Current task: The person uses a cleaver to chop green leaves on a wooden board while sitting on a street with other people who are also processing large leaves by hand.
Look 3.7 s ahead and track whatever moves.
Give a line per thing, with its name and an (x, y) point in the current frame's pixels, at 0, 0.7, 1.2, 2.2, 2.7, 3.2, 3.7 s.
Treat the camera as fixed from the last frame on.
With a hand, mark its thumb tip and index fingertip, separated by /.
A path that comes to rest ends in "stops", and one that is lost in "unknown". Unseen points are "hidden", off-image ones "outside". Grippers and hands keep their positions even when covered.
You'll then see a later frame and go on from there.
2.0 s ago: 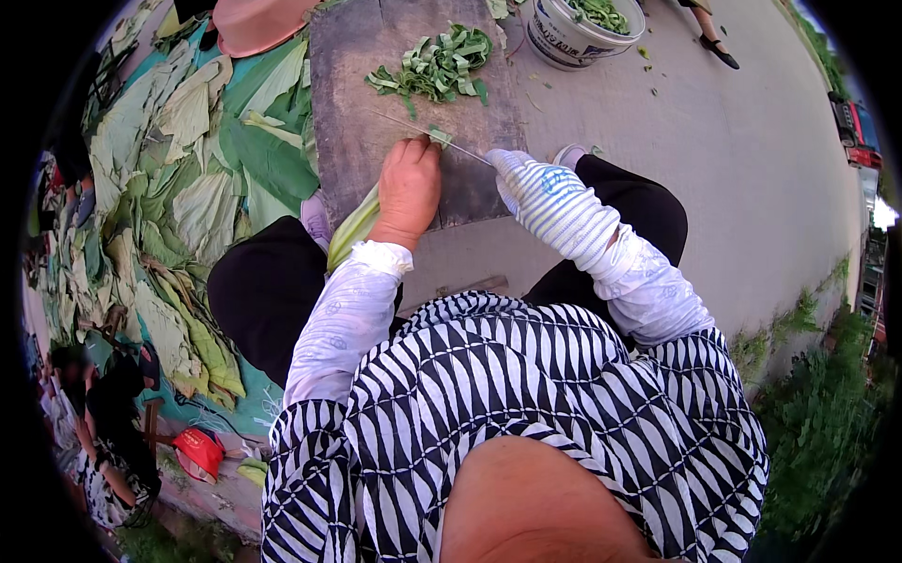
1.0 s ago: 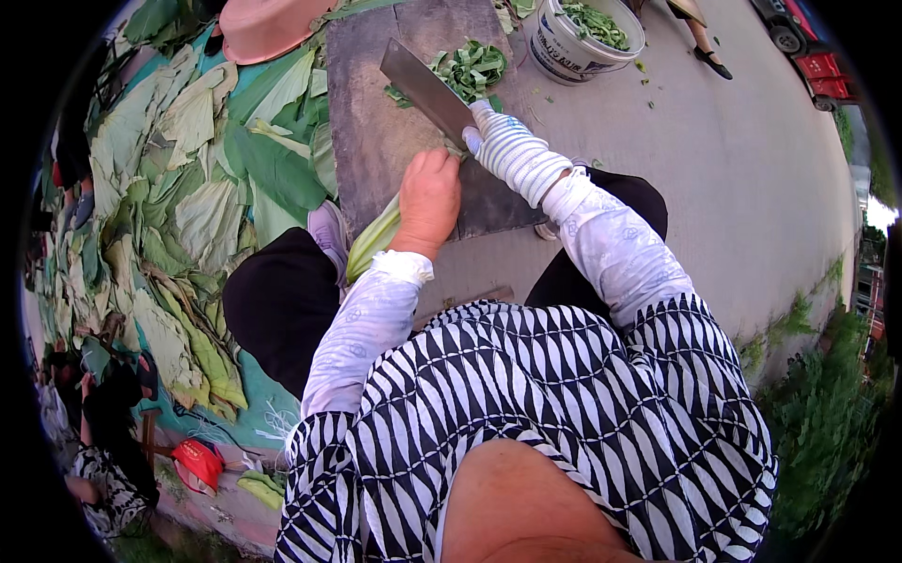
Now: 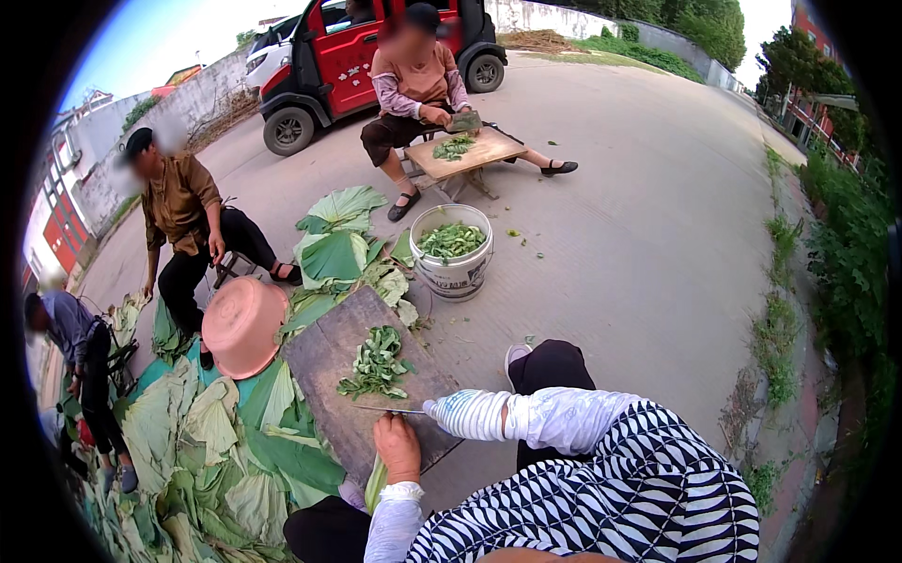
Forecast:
steel cleaver: (393, 410) (385, 403) (371, 374) (382, 413) (375, 384) (391, 416) (384, 410)
right hand: (437, 414)/(439, 410) (430, 405)/(428, 399) (406, 389)/(405, 374) (431, 414)/(421, 407) (411, 394)/(413, 382) (441, 421)/(436, 412) (430, 415)/(424, 406)

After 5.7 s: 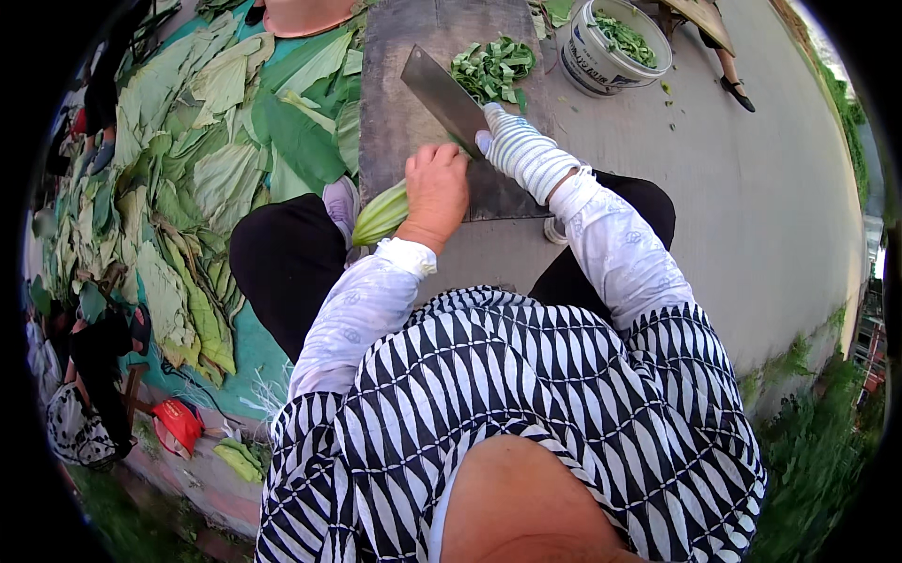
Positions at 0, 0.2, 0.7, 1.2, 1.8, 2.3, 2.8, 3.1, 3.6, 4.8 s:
steel cleaver: (448, 101) (450, 98) (457, 145) (431, 108) (455, 86) (468, 122) (434, 98) (461, 85) (462, 126) (456, 105)
rolled bunch of green leaves: (386, 211) (381, 209) (381, 210) (386, 207) (396, 204) (399, 198) (393, 201) stops
left hand: (459, 166)/(466, 155) (452, 163)/(458, 152) (452, 162)/(454, 152) (456, 166)/(460, 153) (462, 155)/(466, 145) (468, 148)/(469, 143) (465, 153)/(468, 145) (461, 157)/(465, 146) stops
right hand: (483, 130)/(488, 120) (491, 139)/(498, 128) (506, 185)/(506, 171) (474, 140)/(479, 128) (488, 121)/(495, 107) (510, 166)/(516, 149) (475, 130)/(484, 117) (491, 128)/(501, 118) (506, 169)/(510, 156) (495, 152)/(504, 136)

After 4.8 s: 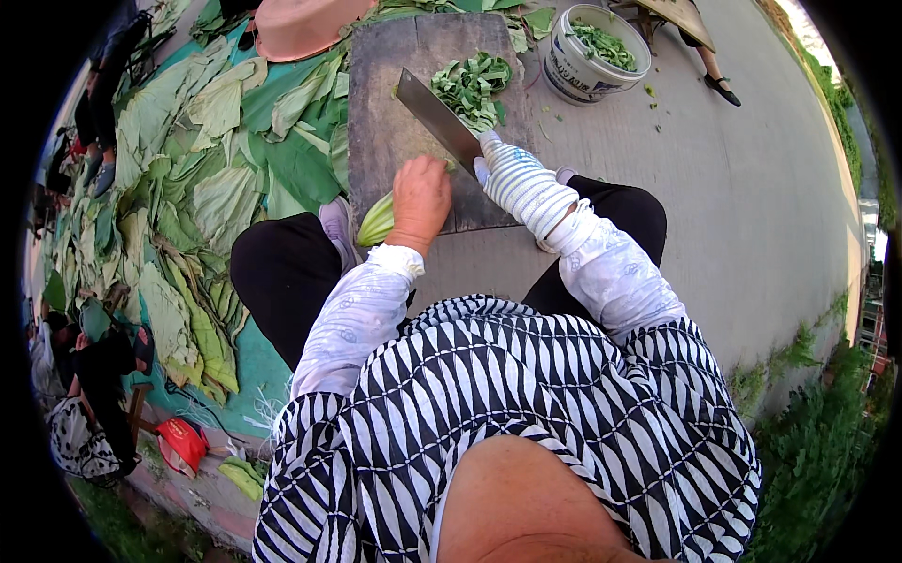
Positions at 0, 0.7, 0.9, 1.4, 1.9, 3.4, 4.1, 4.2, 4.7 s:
steel cleaver: (441, 121) (427, 144) (409, 121) (439, 103) (460, 148) (457, 158) (428, 122) (433, 120) (439, 140)
right hand: (480, 164)/(488, 149) (469, 181)/(469, 164) (454, 150)/(459, 143) (477, 141)/(485, 126) (507, 187)/(507, 174) (501, 197)/(506, 181) (459, 149)/(469, 134) (464, 147)/(474, 133) (479, 175)/(487, 159)

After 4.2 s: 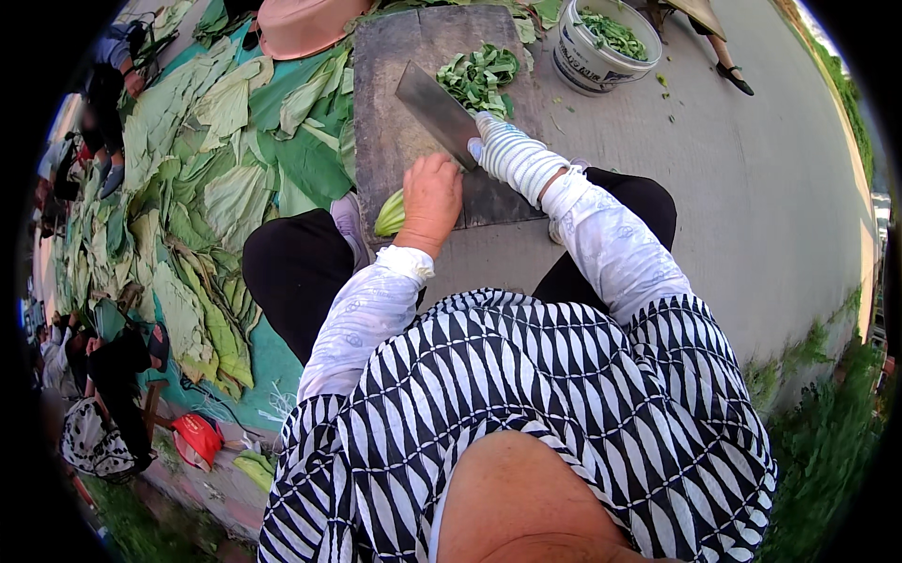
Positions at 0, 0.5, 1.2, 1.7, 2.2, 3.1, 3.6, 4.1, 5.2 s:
steel cleaver: (440, 114) (446, 134) (486, 186) (449, 156) (437, 118) (482, 171) (427, 129) (427, 98) (435, 140)
right hand: (472, 140)/(481, 126) (487, 167)/(494, 152) (543, 231)/(518, 188) (504, 191)/(475, 147) (478, 147)/(458, 104) (540, 220)/(514, 173) (475, 157)/(453, 115) (469, 129)/(456, 82) (493, 172)/(460, 130)

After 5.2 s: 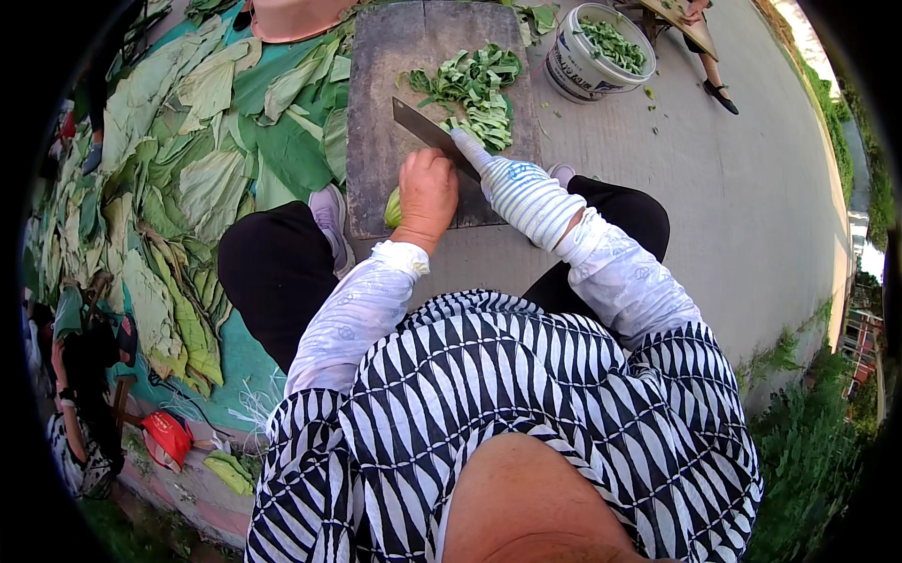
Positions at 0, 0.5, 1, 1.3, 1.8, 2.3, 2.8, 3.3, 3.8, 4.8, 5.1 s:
steel cleaver: (435, 137) (434, 83) (474, 153) (479, 173) (427, 118) (443, 115) (489, 185) (436, 147) (443, 86) (483, 177) (436, 133)
rolled bunch of green leaves: (395, 207) (393, 207) (399, 199) (396, 202) (398, 209) (452, 163) (450, 168) (449, 168) (456, 179) stops
left hand: (451, 167)/(450, 162) (448, 178)/(454, 162) (450, 166)/(452, 155) (447, 169)/(449, 159) (451, 174)/(456, 161) (447, 177)/(452, 161) (445, 174)/(447, 165) (447, 179)/(450, 170) (449, 186)/(452, 174) (449, 176)/(450, 173) (449, 177)/(449, 172)
right hand: (492, 175)/(462, 129) (472, 117)/(463, 70) (524, 193)/(517, 176) (533, 216)/(523, 195) (467, 147)/(471, 131) (485, 154)/(491, 137) (536, 227)/(534, 217) (487, 181)/(487, 172) (476, 113)/(482, 97) (525, 209)/(531, 216) (477, 166)/(487, 162)

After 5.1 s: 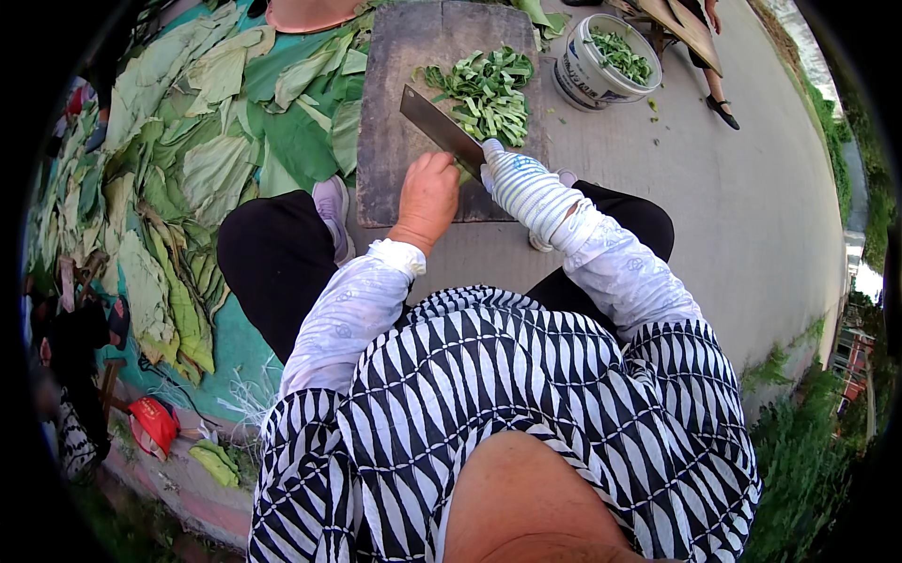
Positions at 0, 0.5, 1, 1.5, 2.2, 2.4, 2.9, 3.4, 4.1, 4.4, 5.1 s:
steel cleaver: (444, 131) (466, 117) (500, 169) (484, 168) (458, 103) (469, 123) (482, 159) (476, 142) (489, 183) (489, 190) (447, 133)
right hand: (483, 165)/(492, 162) (500, 153)/(510, 141) (542, 213)/(547, 206) (527, 203)/(530, 205) (491, 144)/(503, 134) (507, 158)/(517, 148) (517, 184)/(526, 192) (514, 181)/(522, 175) (543, 231)/(535, 215) (539, 234)/(534, 222) (484, 162)/(493, 151)

